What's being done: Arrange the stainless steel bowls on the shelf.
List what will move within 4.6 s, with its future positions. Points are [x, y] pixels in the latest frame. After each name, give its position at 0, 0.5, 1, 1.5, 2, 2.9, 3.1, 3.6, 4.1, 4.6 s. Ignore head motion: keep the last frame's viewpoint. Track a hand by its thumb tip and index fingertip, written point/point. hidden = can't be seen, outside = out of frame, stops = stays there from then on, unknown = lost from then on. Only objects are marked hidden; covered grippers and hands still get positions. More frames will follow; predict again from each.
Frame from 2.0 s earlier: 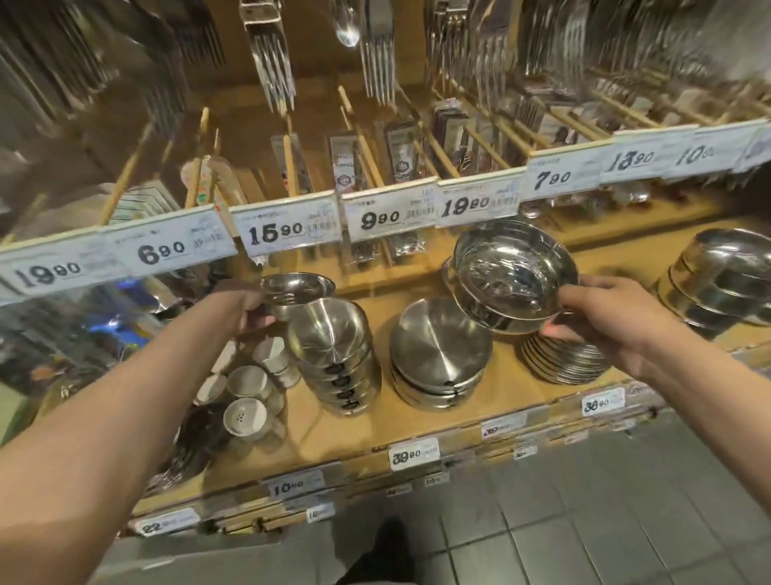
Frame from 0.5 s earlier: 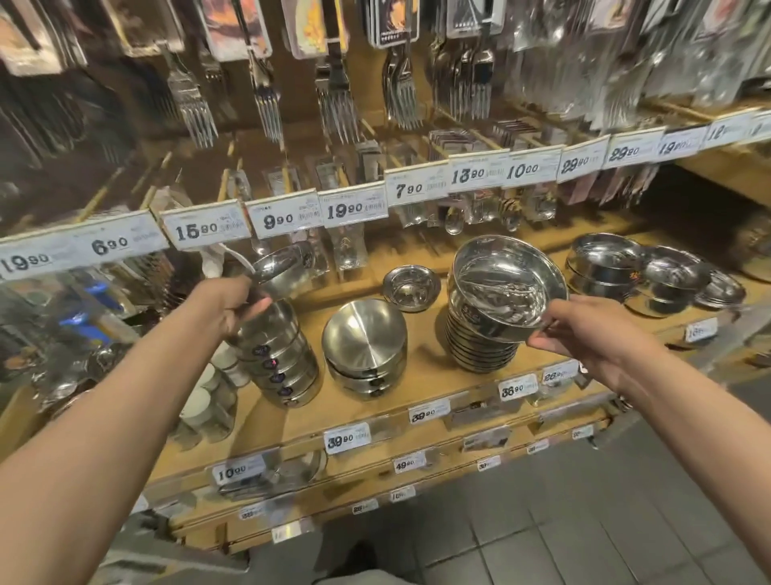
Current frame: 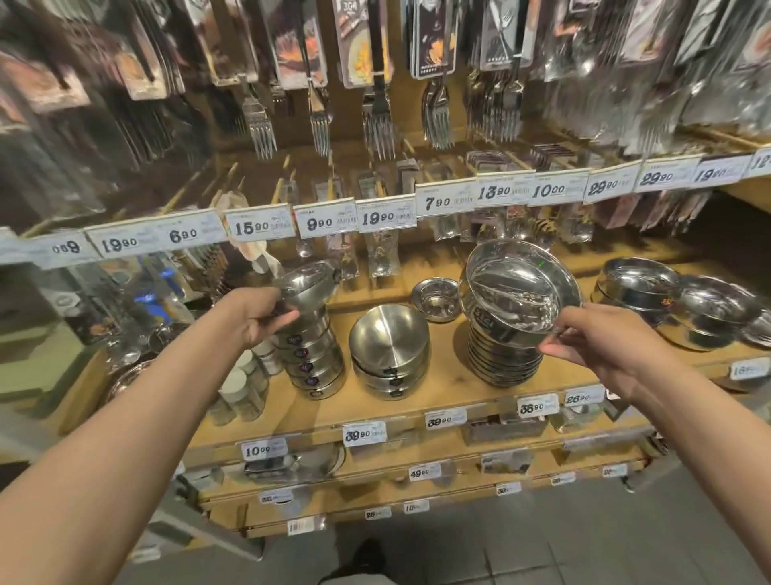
large polished steel bowl: [519, 292] [577, 314] [644, 301] [590, 265] [576, 270] [614, 256] [661, 262] outside [740, 272] [719, 285]
shallow polished steel bowl with tab handles: [306, 287] [411, 300] [502, 301] [514, 309] [509, 313] stops
left hand: [284, 304]/[296, 305] [368, 309]/[374, 309] [463, 300]/[465, 299] [477, 305]/[482, 302] [475, 306]/[481, 302] [512, 277]/[505, 282] [631, 235]/[627, 252] [736, 258]/[743, 257] [718, 270]/[719, 285] [698, 285]/[708, 293]
right hand: [549, 329]/[552, 323] [611, 353]/[612, 347] [676, 334]/[681, 332] [620, 282]/[615, 273] [609, 283]/[603, 276] [653, 266]/[643, 256] [709, 268]/[696, 259] outside outside/[769, 263] [763, 278]/[748, 270]

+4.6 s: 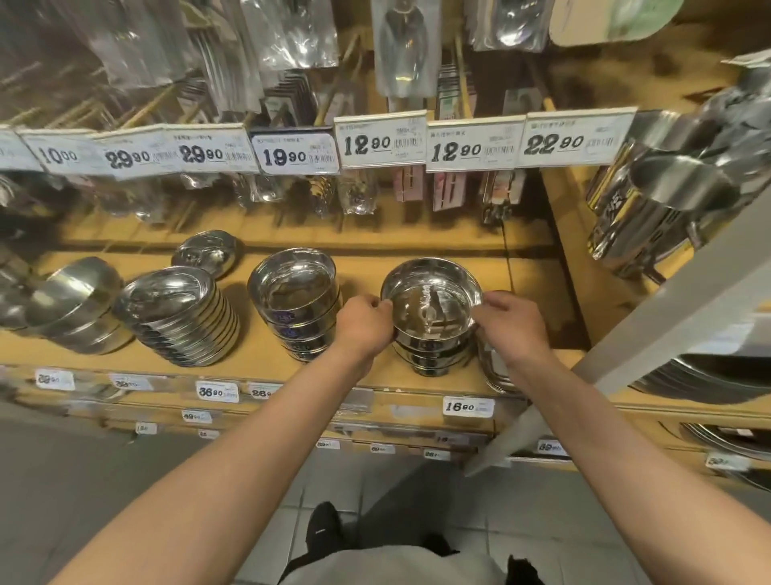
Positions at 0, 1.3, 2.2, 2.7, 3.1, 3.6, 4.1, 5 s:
shallow polished steel bowl: [206, 253] [206, 253] [206, 253] [206, 253] [183, 237] [139, 241] [180, 269] [177, 290]
left hand: [384, 300]/[396, 313] [334, 265]/[344, 280] outside [43, 238]/[51, 239] [33, 233]/[40, 231] [69, 212]/[89, 235] [123, 274]/[119, 276] [126, 290]/[118, 291]
right hand: [471, 307]/[469, 292] [440, 269]/[444, 254] [182, 236]/[172, 245] [210, 252]/[210, 254] [192, 238]/[181, 239] [133, 235]/[138, 241] [176, 267]/[190, 251] [195, 285]/[184, 295]

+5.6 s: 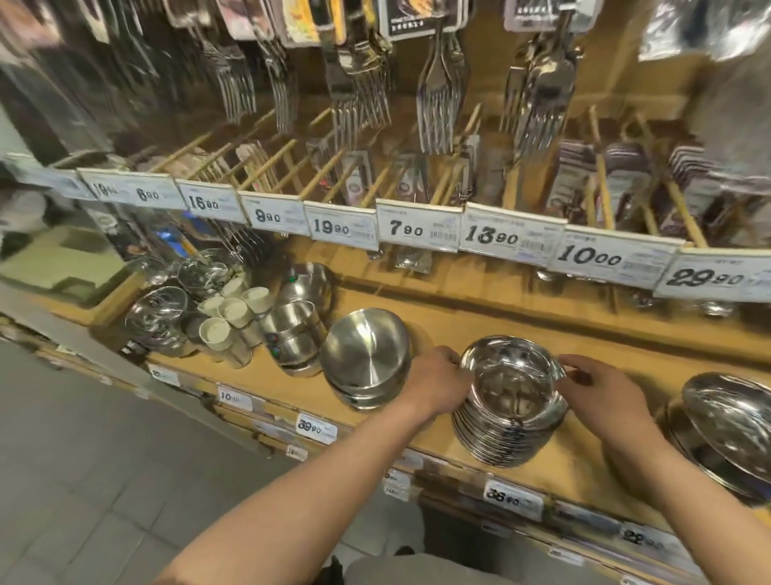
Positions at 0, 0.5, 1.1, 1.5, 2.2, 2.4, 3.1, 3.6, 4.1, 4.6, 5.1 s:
shallow polished steel bowl: [512, 380] [534, 378] stops
small brushed steel bowl with sticker: [292, 326] [292, 326] [292, 326] [288, 320] [300, 324] [299, 324] [302, 326] [307, 324] [309, 326] [309, 328] [310, 340]
left hand: [474, 368]/[461, 361] [306, 340]/[311, 342] [248, 332]/[253, 337] [272, 328]/[273, 327] [273, 329]/[276, 334] [272, 336]/[276, 333] [270, 316]/[269, 320] [273, 314]/[274, 324] [276, 311]/[272, 322] [274, 313]/[271, 325] [255, 270]/[259, 280]
right hand: [551, 375]/[550, 358] [435, 329]/[423, 310] [303, 317]/[306, 316] [296, 306]/[315, 313] [304, 329]/[319, 328] [302, 329]/[317, 326] [307, 330]/[320, 324] [311, 327]/[323, 317] [312, 330]/[326, 317] [312, 329]/[319, 327] [323, 288]/[320, 293]

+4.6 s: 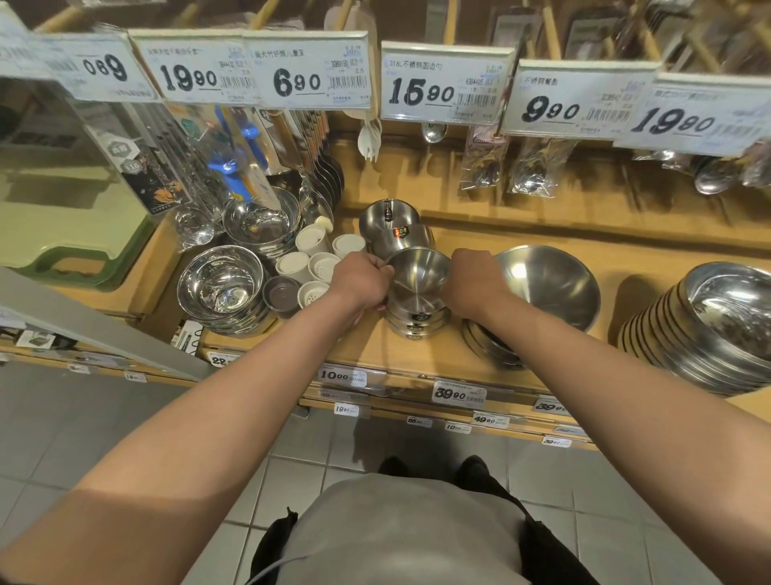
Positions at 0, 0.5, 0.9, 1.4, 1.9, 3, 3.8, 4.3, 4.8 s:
small brushed steel bowl with sticker: [400, 238] [400, 238] [400, 238] [471, 219] [496, 225] [424, 238] [424, 260] [421, 265] [421, 268]
small brushed steel bowl with sticker: [418, 280] [418, 299] stops
left hand: [391, 266]/[395, 283] [362, 210]/[365, 224] [346, 210]/[353, 211] [373, 193]/[369, 200] [385, 216]/[384, 223] [399, 237]/[390, 239] [392, 253]/[389, 264] [387, 256]/[390, 260] [382, 248]/[386, 261]
right hand: [454, 281]/[455, 277] [458, 227]/[457, 233] [418, 222]/[421, 229] [485, 192]/[482, 197] [532, 218]/[525, 212] [453, 240]/[445, 227] [447, 257]/[444, 247] [437, 259]/[447, 255] [444, 260]/[451, 259]

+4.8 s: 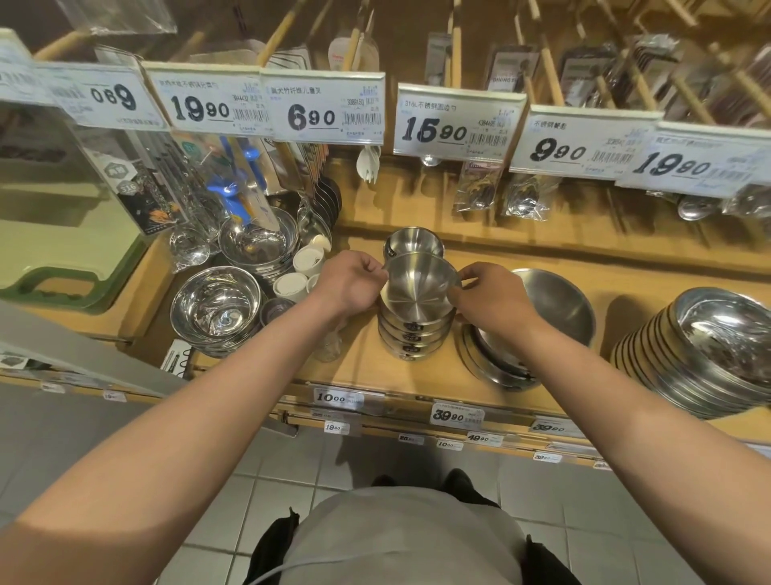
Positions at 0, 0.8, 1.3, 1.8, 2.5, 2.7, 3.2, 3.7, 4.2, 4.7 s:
small brushed steel bowl with sticker: [413, 244] [413, 244] [416, 224] [450, 226] [416, 257] [415, 264] [421, 271] stops
small brushed steel bowl with sticker: [418, 288] [416, 304] stops
left hand: [382, 269]/[386, 283] [359, 246]/[368, 253] [338, 239]/[348, 243] [399, 191]/[398, 206] [376, 249]/[375, 251] [376, 250]/[376, 255] [385, 247]/[383, 256] [381, 250]/[382, 257] [380, 254]/[378, 269] [387, 242]/[388, 264]
right hand: [444, 283]/[450, 281] [442, 239]/[455, 252] [432, 234]/[435, 234] [478, 227]/[483, 227] [446, 258]/[453, 251] [444, 262]/[452, 254] [447, 279]/[459, 275] [447, 274]/[456, 278] [453, 267]/[460, 273] [447, 259]/[448, 278]

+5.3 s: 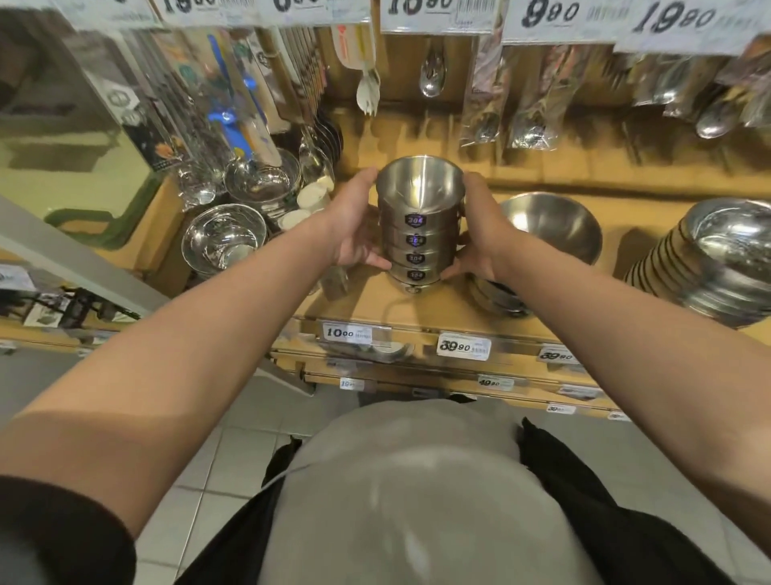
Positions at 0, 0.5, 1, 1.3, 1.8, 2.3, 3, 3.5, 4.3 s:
left hand: [378, 170]/[389, 216] [387, 176]/[402, 212] [382, 169]/[391, 215] [381, 170]/[392, 198] [377, 190]/[385, 194] [371, 179]/[377, 192] [517, 243]/[520, 257] [486, 263]/[484, 274] [478, 237]/[480, 248]
right hand: [458, 180]/[429, 199] [460, 187]/[428, 209] [457, 176]/[432, 196] [464, 167]/[446, 190] [456, 189]/[459, 193] [470, 176]/[469, 187] [630, 236]/[628, 232] [578, 253]/[599, 255] [590, 234]/[563, 244]

